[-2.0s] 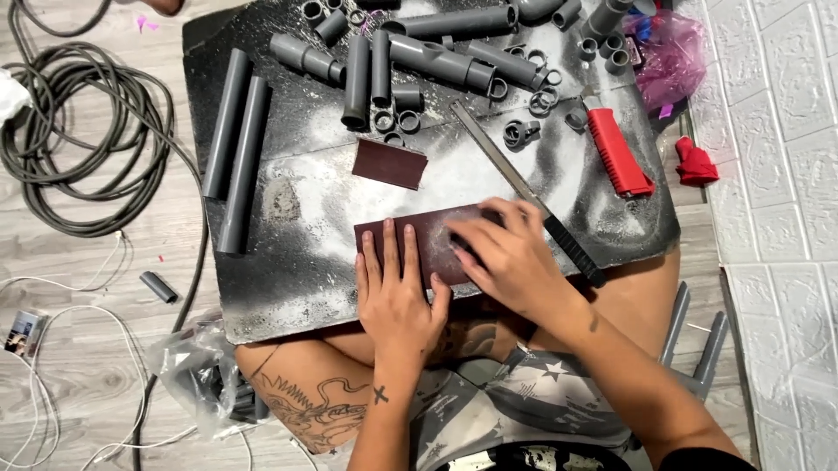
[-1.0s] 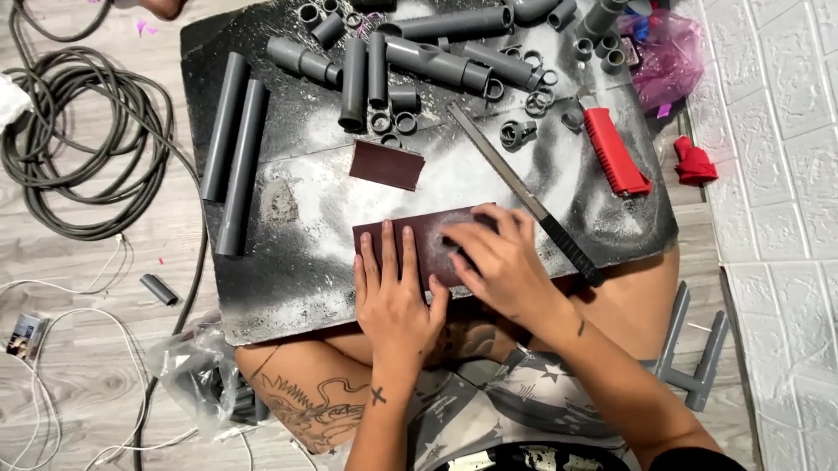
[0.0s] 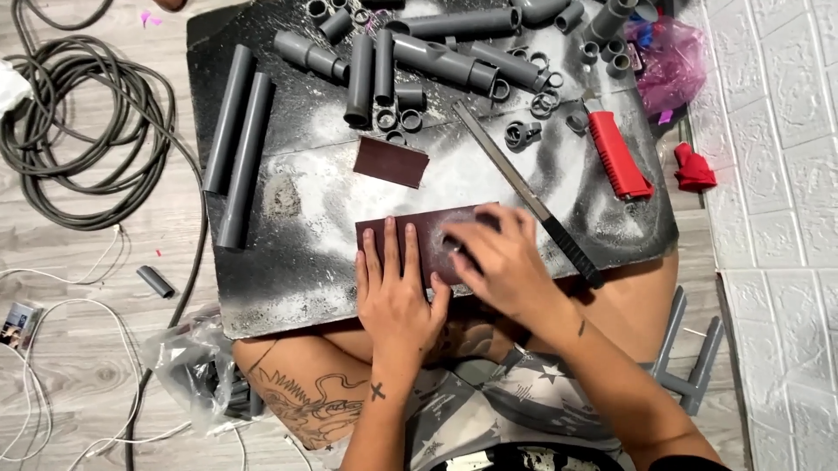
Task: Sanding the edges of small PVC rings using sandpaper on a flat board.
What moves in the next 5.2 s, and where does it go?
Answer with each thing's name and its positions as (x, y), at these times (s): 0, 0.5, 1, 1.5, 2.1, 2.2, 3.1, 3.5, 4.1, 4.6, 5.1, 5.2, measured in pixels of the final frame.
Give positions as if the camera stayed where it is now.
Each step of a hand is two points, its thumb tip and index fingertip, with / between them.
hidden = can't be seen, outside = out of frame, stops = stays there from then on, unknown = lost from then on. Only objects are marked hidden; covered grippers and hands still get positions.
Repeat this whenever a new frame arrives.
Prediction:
small gray PVC ring: (454, 242) (448, 249) (466, 238) (446, 263) (477, 352) (466, 315) (456, 294) (469, 306) (466, 312) (462, 296) (482, 236) (469, 231)
left hand: (435, 277)/(412, 226) (434, 276)/(411, 226) (433, 281)/(411, 228) (393, 294)/(385, 257) (419, 332)/(412, 311) (441, 336)/(429, 313) (459, 324)/(453, 315) (440, 314)/(448, 315) (456, 324)/(448, 305) (448, 307)/(447, 292) (382, 288)/(390, 258) (409, 284)/(414, 255)
right hand: (454, 251)/(443, 226) (449, 257)/(437, 235) (464, 251)/(462, 221) (455, 287)/(465, 236) (492, 369)/(507, 326) (486, 328)/(488, 286) (470, 316)/(453, 276) (490, 322)/(456, 296) (486, 308)/(460, 278) (480, 298)/(465, 293) (481, 248)/(482, 228) (470, 245)/(474, 225)

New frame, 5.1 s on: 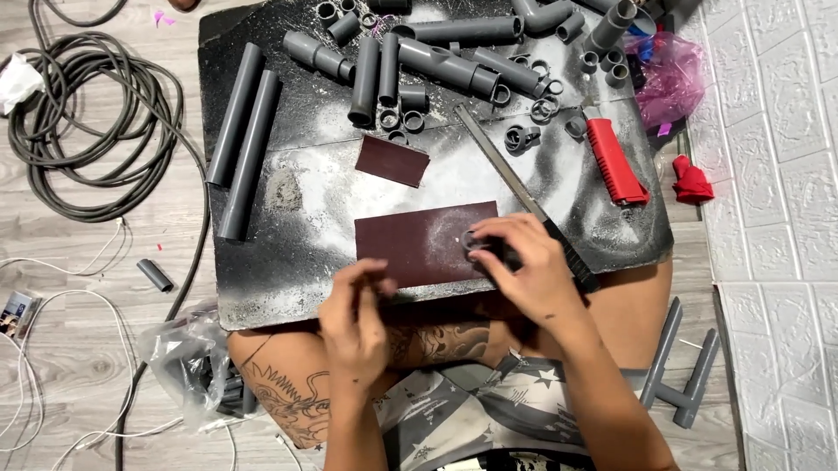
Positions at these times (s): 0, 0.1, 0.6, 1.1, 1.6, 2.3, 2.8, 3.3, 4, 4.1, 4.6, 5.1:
small gray PVC ring: (474, 243) (461, 238) (456, 234) (461, 235) (458, 235) (457, 235) (466, 243) (454, 227) (453, 229) (461, 239) (463, 242) (455, 232)
left hand: (373, 292)/(382, 261) (400, 288)/(405, 260) (444, 264)/(417, 224) (448, 264)/(418, 223) stops
right hand: (473, 256)/(474, 236) (462, 253)/(466, 232) (464, 242)/(450, 238) (465, 244)/(451, 242) (460, 242)/(442, 236) (458, 241)/(445, 230) (464, 249)/(451, 240) (453, 237)/(442, 226) (453, 237)/(440, 226) (462, 247)/(445, 237) (464, 248)/(447, 239) (453, 237)/(440, 228)

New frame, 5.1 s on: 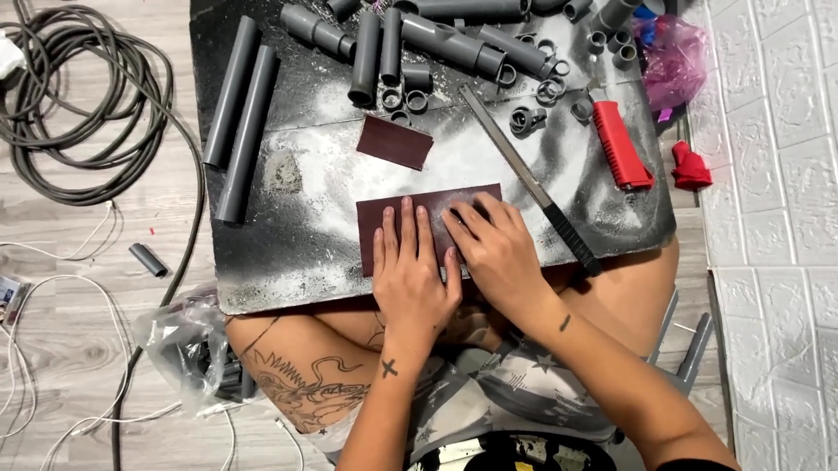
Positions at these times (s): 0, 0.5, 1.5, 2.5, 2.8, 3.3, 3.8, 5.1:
small gray PVC ring: (456, 216) (470, 233) (459, 219) (459, 211) (465, 216) (464, 215) (477, 231) (466, 215)
right hand: (453, 221)/(440, 212) (474, 241)/(456, 230) (457, 224)/(444, 216) (460, 216)/(444, 209) (468, 224)/(451, 216) (470, 222)/(451, 212) (480, 241)/(459, 228) (469, 220)/(454, 216)

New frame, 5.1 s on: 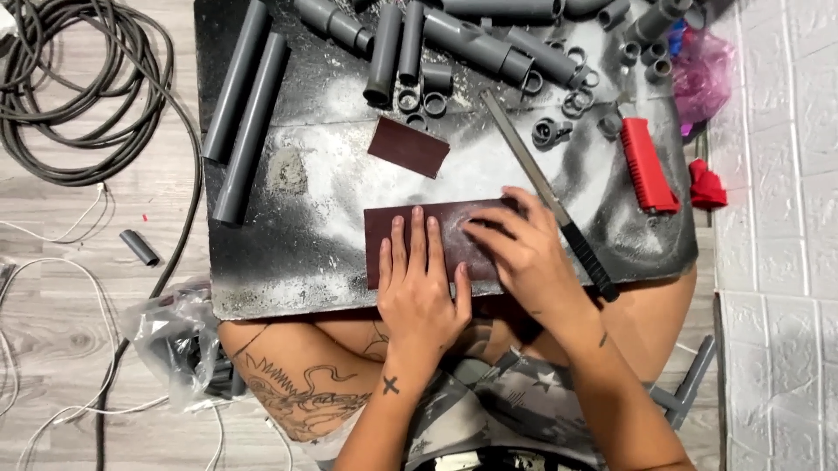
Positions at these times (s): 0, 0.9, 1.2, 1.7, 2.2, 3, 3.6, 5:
small gray PVC ring: (477, 228) (475, 235) (465, 236) (474, 238) (474, 233) (470, 232) (460, 231) (499, 229)
left hand: (462, 263)/(433, 217) (460, 260)/(431, 217) (459, 260)/(431, 215) (459, 259)/(430, 214) (458, 257)/(428, 212) (459, 256)/(427, 211) (458, 257)/(428, 211) (442, 263)/(440, 257)
right hand: (480, 233)/(464, 228) (472, 239)/(463, 219) (464, 240)/(452, 220) (470, 244)/(464, 222) (462, 234)/(460, 220) (466, 240)/(458, 216) (455, 241)/(446, 216) (516, 250)/(514, 216)

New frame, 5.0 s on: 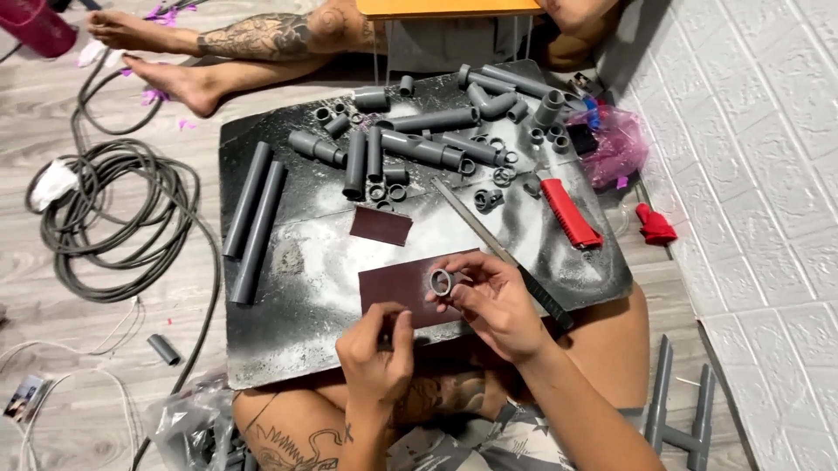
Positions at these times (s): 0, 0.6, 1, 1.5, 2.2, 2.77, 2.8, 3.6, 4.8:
small gray PVC ring: (441, 281) (361, 319) (332, 285) (393, 165) (411, 147) (394, 157) (395, 157) (402, 159) (401, 155)
small maroon sandpaper piece: (381, 225) (381, 225) (373, 233) (404, 159) (417, 141) (401, 146) (401, 146) (410, 155) (405, 152)
left hand: (405, 314)/(405, 311) (361, 313)/(351, 300) (334, 286)/(332, 261) (396, 174)/(391, 144) (416, 157)/(409, 139) (405, 164)/(401, 149) stops
right hand: (455, 294)/(451, 270) (384, 316)/(378, 303) (382, 241)/(410, 220) (410, 180)/(430, 193) (429, 168)/(413, 135) (420, 175)/(403, 141) (419, 175)/(402, 142) (415, 174)/(404, 143) (419, 180)/(407, 142)

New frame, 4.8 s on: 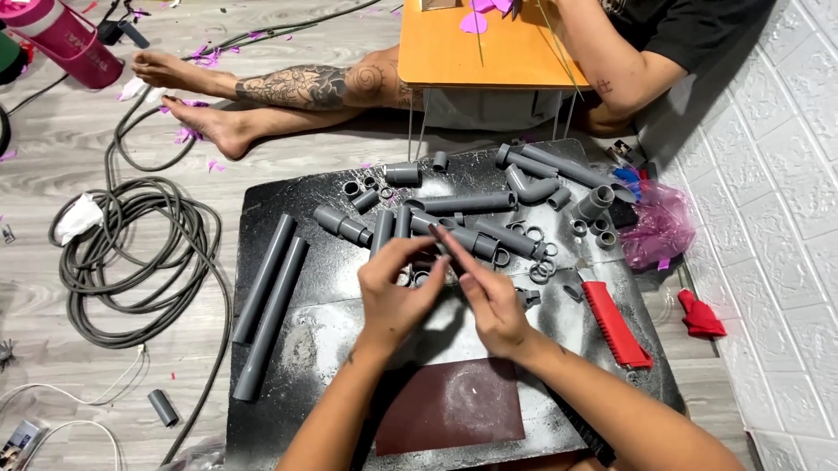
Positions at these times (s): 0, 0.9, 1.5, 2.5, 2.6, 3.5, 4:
small maroon sandpaper piece: (445, 247) (465, 246) (450, 253) stops
left hand: (448, 255)/(440, 242) (449, 268)/(428, 225) (449, 272)/(436, 253) (431, 256)/(421, 239) (433, 258)/(424, 240) (447, 269)/(435, 248) (453, 269)/(443, 251)
right hand: (458, 278)/(448, 235) (484, 260)/(470, 226) (468, 263)/(453, 246) (466, 281)/(447, 248) (466, 283)/(446, 248) (467, 278)/(444, 242) (468, 276)/(448, 240)

